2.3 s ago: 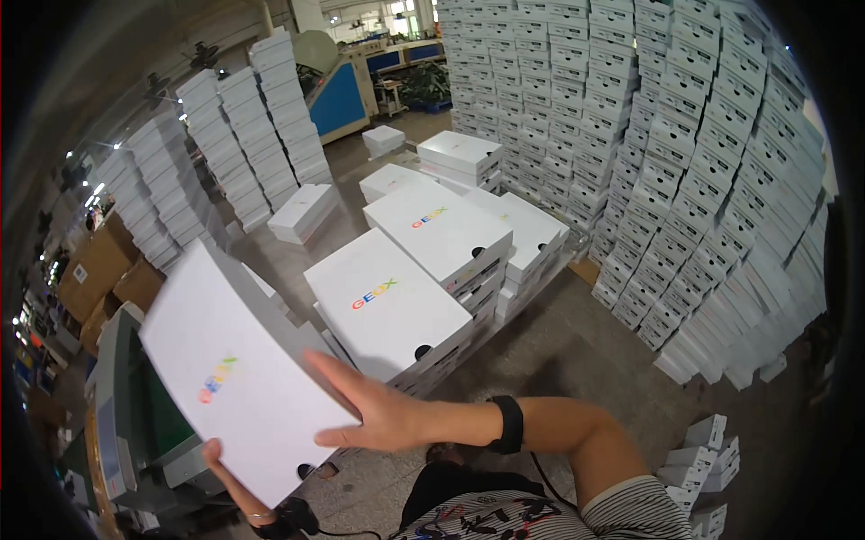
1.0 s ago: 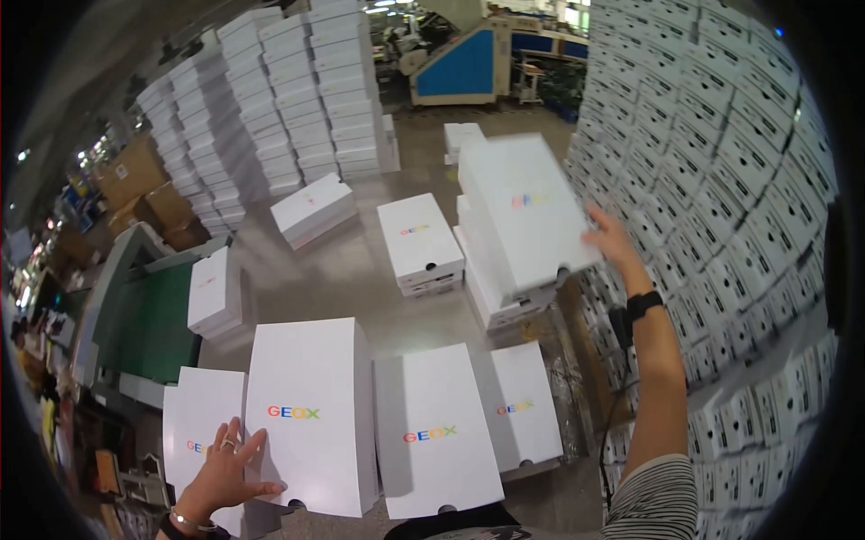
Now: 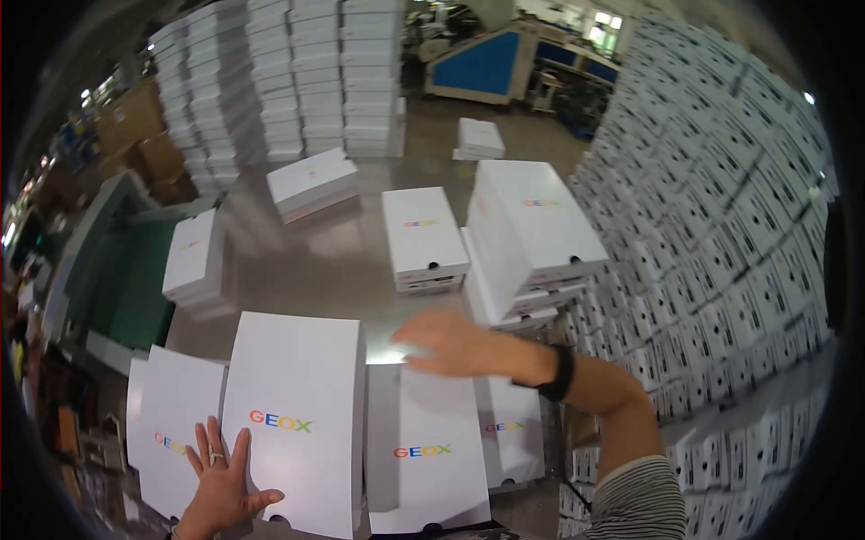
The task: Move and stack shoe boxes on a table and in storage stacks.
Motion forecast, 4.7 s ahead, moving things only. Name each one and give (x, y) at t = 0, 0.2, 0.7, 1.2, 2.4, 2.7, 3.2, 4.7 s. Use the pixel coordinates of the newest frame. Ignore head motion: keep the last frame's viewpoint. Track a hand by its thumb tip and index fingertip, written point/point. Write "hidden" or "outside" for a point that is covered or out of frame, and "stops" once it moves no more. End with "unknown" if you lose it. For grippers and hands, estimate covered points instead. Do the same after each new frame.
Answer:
white GEOX shoe box: (193, 256) (193, 256) (193, 256) (194, 251) (257, 284) (214, 286) (135, 279) (178, 436)
left hand: (287, 500)/(244, 437) (276, 513)/(236, 437) (119, 514)/(97, 466) (116, 481)/(112, 464) (207, 312)/(213, 299) (174, 320)/(191, 311) (110, 333)/(115, 299) (173, 467)/(187, 434)
right hand: (413, 361)/(400, 337) (345, 423)/(328, 401) (139, 376)/(140, 339) (154, 274)/(159, 267) (203, 275)/(213, 266) (177, 292)/(186, 278) (91, 308)/(92, 280) outside

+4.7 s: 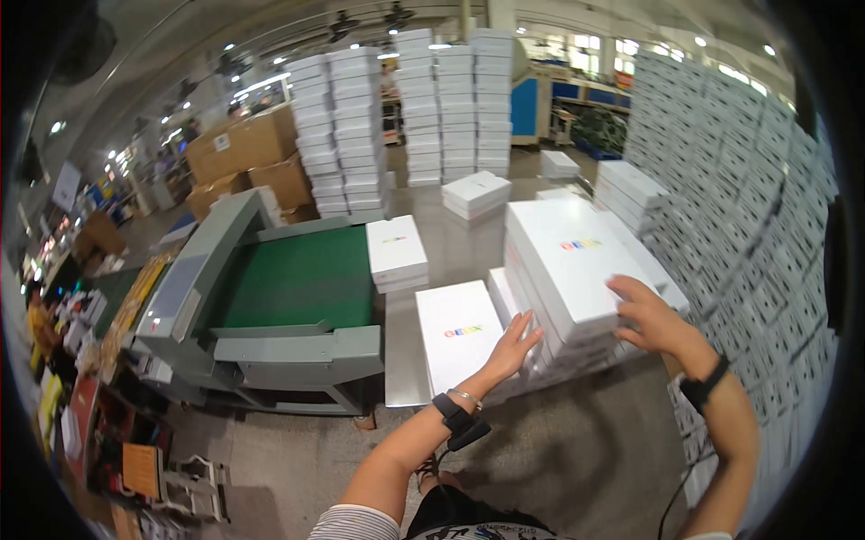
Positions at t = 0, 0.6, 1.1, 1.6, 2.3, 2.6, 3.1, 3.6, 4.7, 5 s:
white GEOX shoe box: (397, 250) (404, 264) (411, 227) (412, 256) (416, 108) (719, 86) (757, 131) (649, 136) (637, 167) (637, 167)
left hand: (537, 331)/(526, 313) (383, 269)/(379, 277) (399, 256)/(370, 236) (398, 257)/(410, 258) (420, 179)/(398, 152) (545, 304)/(549, 229) (566, 291)/(558, 270) (578, 292)/(557, 270) (692, 263)/(675, 260) (679, 257)/(665, 263)
right hand: (621, 335)/(625, 318) (398, 136)/(402, 137) (423, 215)/(432, 216) (403, 236)/(408, 222) (431, 128)/(453, 101) (724, 40)/(738, 24) (769, 146)/(781, 140) (675, 166)/(677, 157) (631, 194)/(631, 198) (603, 189)/(603, 193)

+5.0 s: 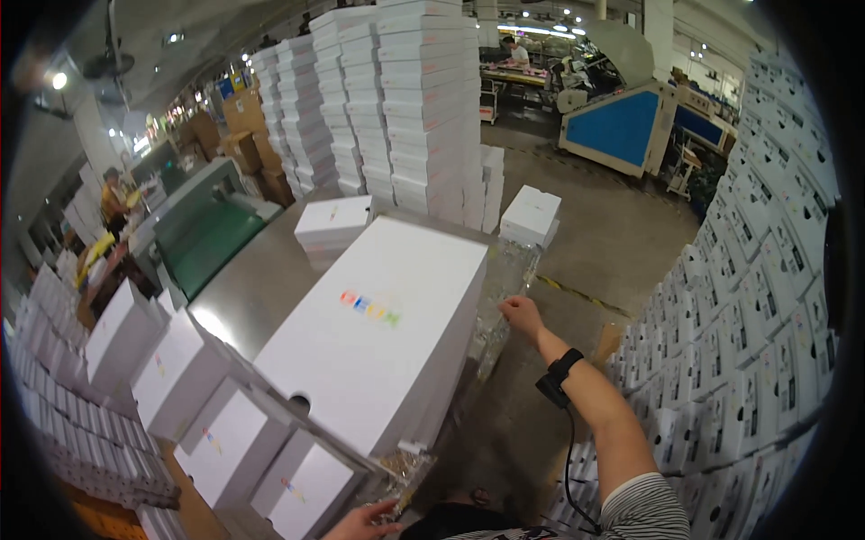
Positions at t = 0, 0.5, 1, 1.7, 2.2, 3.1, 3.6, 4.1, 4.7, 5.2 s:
white GEOX shoe box: hidden (372, 297) (385, 286) (469, 287) (472, 260) (472, 260) (472, 260) (468, 257) (546, 115) (573, 112)
white GEOX shoe box: (334, 223) (334, 223) (334, 223) (340, 219) (359, 193) (333, 284) (346, 310) (345, 307) (345, 307) hidden
left hand: (401, 528)/(395, 502) (427, 452)/(416, 441) (519, 376)/(501, 383) (492, 309)/(475, 320) (517, 257)/(497, 249) (472, 281)/(407, 359) (490, 273)/(459, 309) (498, 303)/(475, 314) (525, 159)/(516, 169) (546, 130)/(551, 140)
right hand: (499, 304)/(501, 310) (406, 288)/(412, 297) (409, 259)/(411, 268) (370, 232)/(362, 221) (377, 177)/(381, 189) (381, 214)/(327, 223) (353, 247)/(337, 286) (466, 258)/(465, 264) (553, 129)/(535, 138) (573, 119)/(566, 131)

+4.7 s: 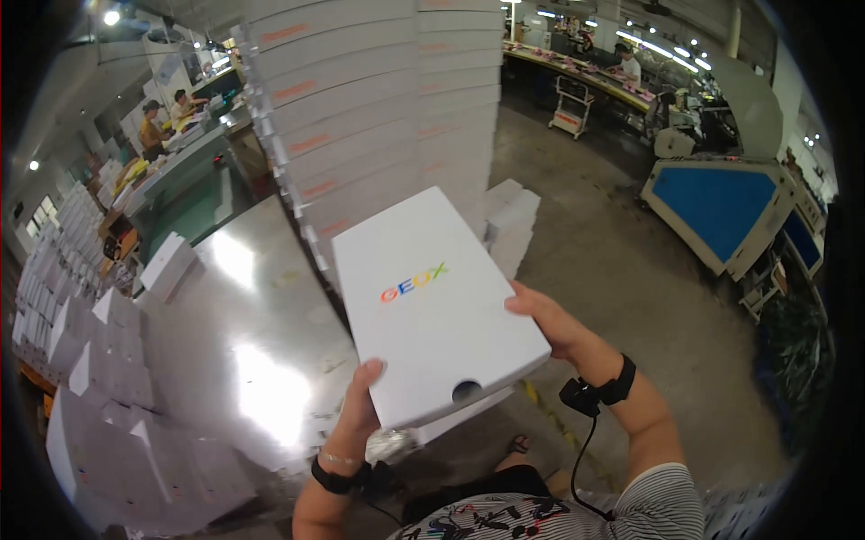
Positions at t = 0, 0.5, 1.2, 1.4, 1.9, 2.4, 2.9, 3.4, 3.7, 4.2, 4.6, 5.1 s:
white GEOX shoe box: (435, 308) (632, 218) (598, 159) (574, 135) (510, 114) (432, 118) (372, 174) (364, 177) (352, 196) (334, 218) (330, 224) (327, 221)
left hand: (376, 363)/(396, 344) (570, 229)/(579, 243) (584, 176)/(574, 194) (567, 148)/(553, 160) (509, 138)/(496, 150) (442, 140)/(432, 153) (394, 198)/(391, 206) (398, 189)/(393, 204) (381, 210)/(375, 222) (379, 224)/(377, 235) (371, 206)/(365, 210) (330, 230)/(321, 240)
right hand: (506, 302)/(479, 285) (639, 217)/(618, 231) (617, 175)/(607, 187) (592, 148)/(584, 158) (523, 120)/(517, 132) (440, 127)/(432, 137) (387, 174)/(381, 183) (383, 173)/(376, 182) (384, 187)/(381, 192) (353, 227)/(359, 233) (352, 231)/(357, 236) (351, 235)/(360, 234)

